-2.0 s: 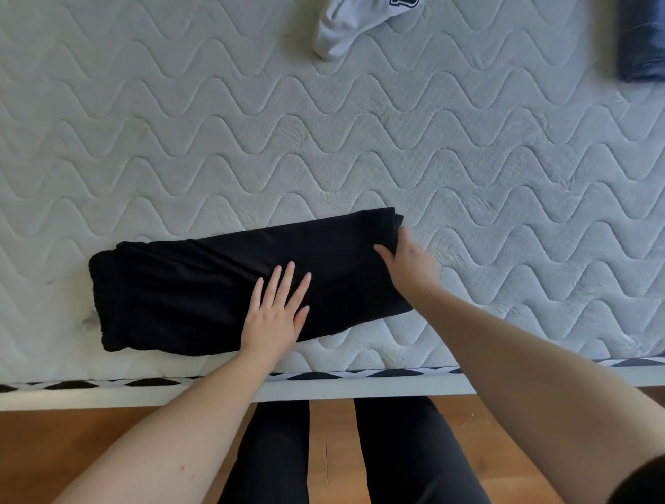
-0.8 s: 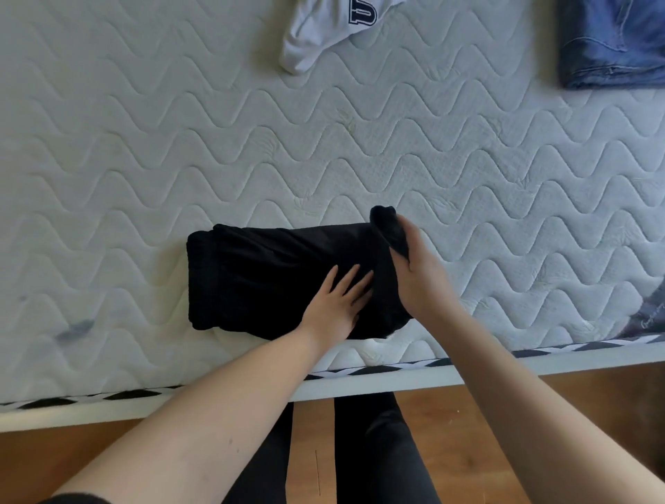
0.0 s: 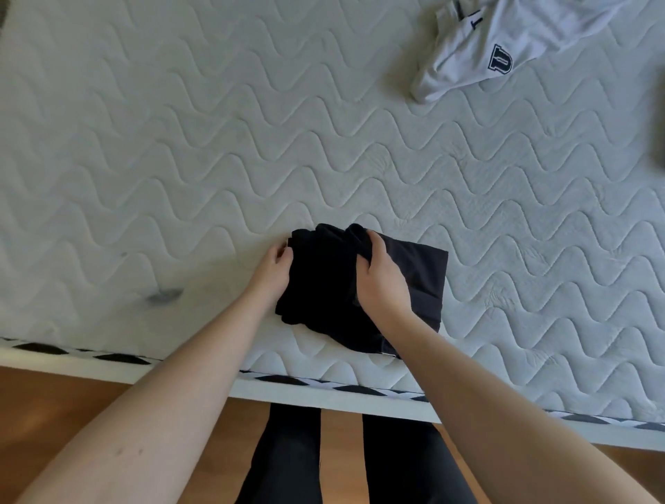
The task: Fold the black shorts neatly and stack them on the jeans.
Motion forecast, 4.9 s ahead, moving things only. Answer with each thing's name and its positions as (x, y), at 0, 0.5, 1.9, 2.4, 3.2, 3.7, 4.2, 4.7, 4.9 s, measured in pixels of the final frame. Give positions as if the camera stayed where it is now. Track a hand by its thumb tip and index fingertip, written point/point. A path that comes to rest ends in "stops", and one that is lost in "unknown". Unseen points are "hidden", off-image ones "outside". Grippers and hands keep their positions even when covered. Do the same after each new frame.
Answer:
black shorts: (353, 289) (348, 290) (381, 264) (378, 262) (387, 264) (390, 269) (392, 265) (400, 267) (398, 265)
left hand: (291, 248)/(289, 241) (278, 223)/(306, 245) (311, 318)/(330, 308) (349, 253)/(308, 229) (410, 207)/(408, 198) (434, 195)/(418, 198) (447, 209)/(412, 192) (436, 228)/(429, 202) (427, 213)/(426, 184)
right hand: (364, 253)/(367, 228) (323, 262)/(324, 241) (462, 304)/(452, 294) (389, 284)/(387, 297) (455, 290)/(432, 294) (460, 285)/(445, 288) (469, 284)/(474, 287) (452, 291)/(461, 301) (463, 272)/(483, 261)

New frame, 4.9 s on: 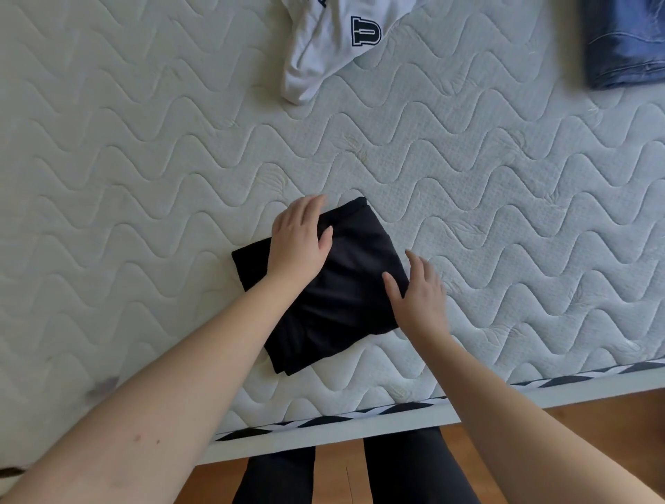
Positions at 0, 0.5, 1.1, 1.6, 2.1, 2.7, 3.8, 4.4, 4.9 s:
black shorts: (324, 285) (324, 285) (326, 285) (306, 326) outside outside outside outside hidden
left hand: (327, 227)/(318, 196) (320, 295)/(305, 262) (292, 302)/(273, 301) (254, 333)/(231, 311) outside/(75, 447) unknown
right hand: (388, 274)/(409, 253) (337, 261)/(340, 228) (363, 261)/(380, 256) (358, 307)/(376, 287) outside/(401, 474) outside unknown

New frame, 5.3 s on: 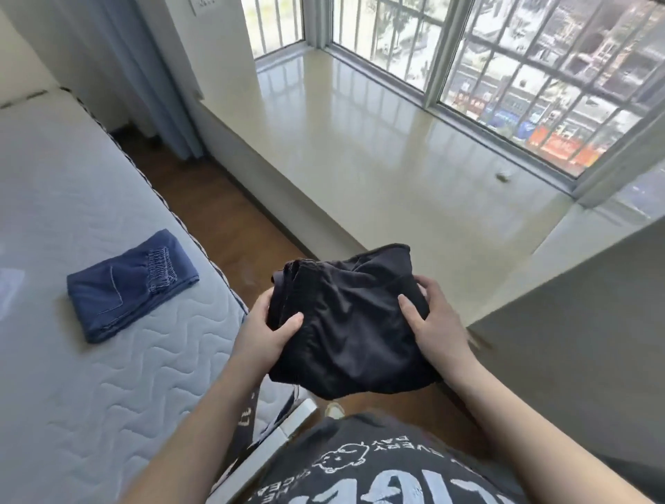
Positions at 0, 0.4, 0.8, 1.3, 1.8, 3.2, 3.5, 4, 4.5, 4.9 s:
black shorts: (351, 322) (290, 254) (250, 193) (175, 203) (111, 235) (129, 278) stops
left hand: (302, 315)/(289, 288) (247, 263)/(232, 252) (213, 208)/(196, 202) (140, 225)/(119, 221) (79, 258)/(54, 255) (89, 290)/(85, 299) (82, 280)/(71, 274) (126, 288)/(110, 284) (142, 289)/(120, 289) (152, 287)/(138, 290)
right hand: (400, 297)/(407, 277) (325, 227)/(327, 211) (273, 173)/(271, 161) (199, 180)/(196, 173) (149, 216)/(148, 210) (147, 251)/(158, 248) (144, 247)/(138, 237) (139, 282)/(124, 270) (152, 280)/(142, 259) (157, 276)/(141, 263)

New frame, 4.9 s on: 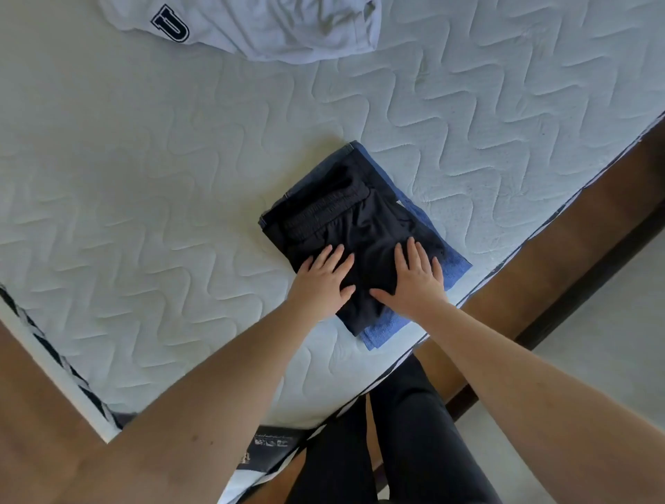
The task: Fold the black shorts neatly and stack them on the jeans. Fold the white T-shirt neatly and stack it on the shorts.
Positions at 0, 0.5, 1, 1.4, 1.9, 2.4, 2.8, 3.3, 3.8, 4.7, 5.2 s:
white T-shirt with black lettering: (265, 23) (265, 23) (265, 23) (265, 23) (265, 23) (265, 23) (265, 23) (265, 23) (265, 23) (293, 5) (320, 11)
left hand: (350, 284)/(349, 253) (307, 301)/(314, 279) (277, 358)/(273, 278) (618, 282)/(605, 141) outside outside outside outside (474, 17)/(437, 2) (358, 29)/(339, 7) (378, 59)/(383, 55)
right hand: (371, 286)/(400, 242) (377, 283)/(389, 258) (455, 332)/(461, 266) outside outside outside outside outside outside outside outside

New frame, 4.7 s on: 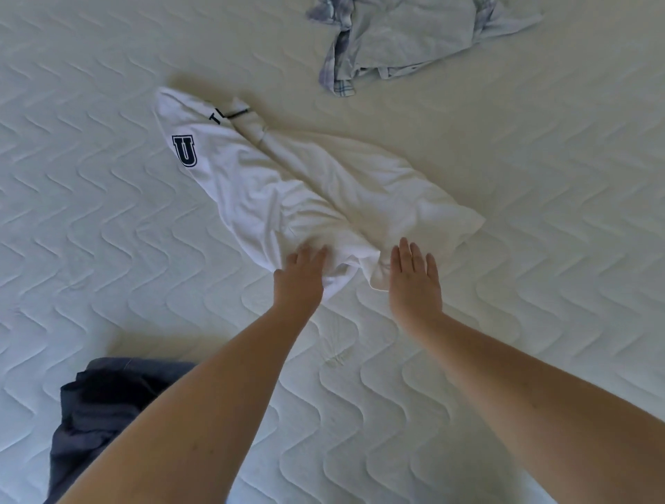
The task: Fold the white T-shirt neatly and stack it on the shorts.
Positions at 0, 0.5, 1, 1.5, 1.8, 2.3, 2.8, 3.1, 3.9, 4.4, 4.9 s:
white T-shirt with black lettering: (312, 197) (316, 227) (324, 325) (373, 462) outside outside outside outside outside outside outside
left hand: (320, 277)/(322, 246) (295, 329)/(296, 334) (268, 436)/(280, 421) outside outside outside unknown
right hand: (397, 277)/(400, 242) (400, 293)/(400, 288) (438, 425)/(438, 400) outside outside outside outside outside unknown

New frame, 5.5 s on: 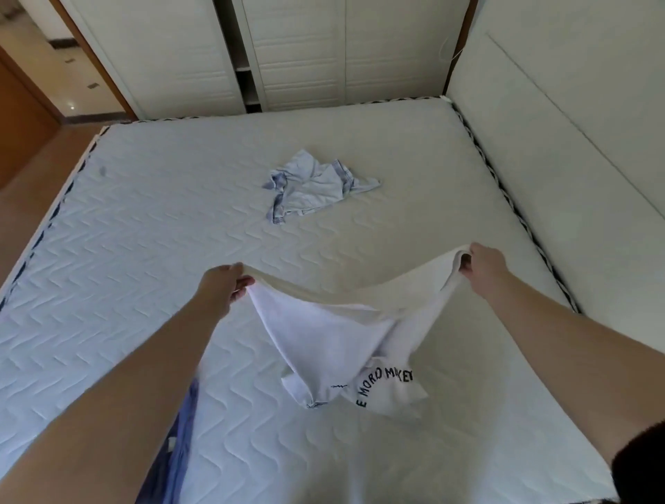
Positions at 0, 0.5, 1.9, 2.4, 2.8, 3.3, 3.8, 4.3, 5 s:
white T-shirt with black lettering: (348, 338) (351, 148) (370, 367) (369, 376) (368, 375) (373, 382) (373, 382) (373, 382) (371, 363)
left hand: (240, 267)/(244, 272) (171, 85)/(176, 86) (267, 489)/(261, 498) outside outside (281, 457)/(286, 451) (278, 369)/(278, 357) (258, 323)/(258, 302) (218, 336)/(225, 346)
right hand: (457, 259)/(468, 260) (538, 49)/(537, 51) (505, 474)/(513, 476) outside outside (427, 425)/(425, 418) (344, 355)/(348, 341) (302, 321)/(305, 300) (294, 305)/(301, 288)

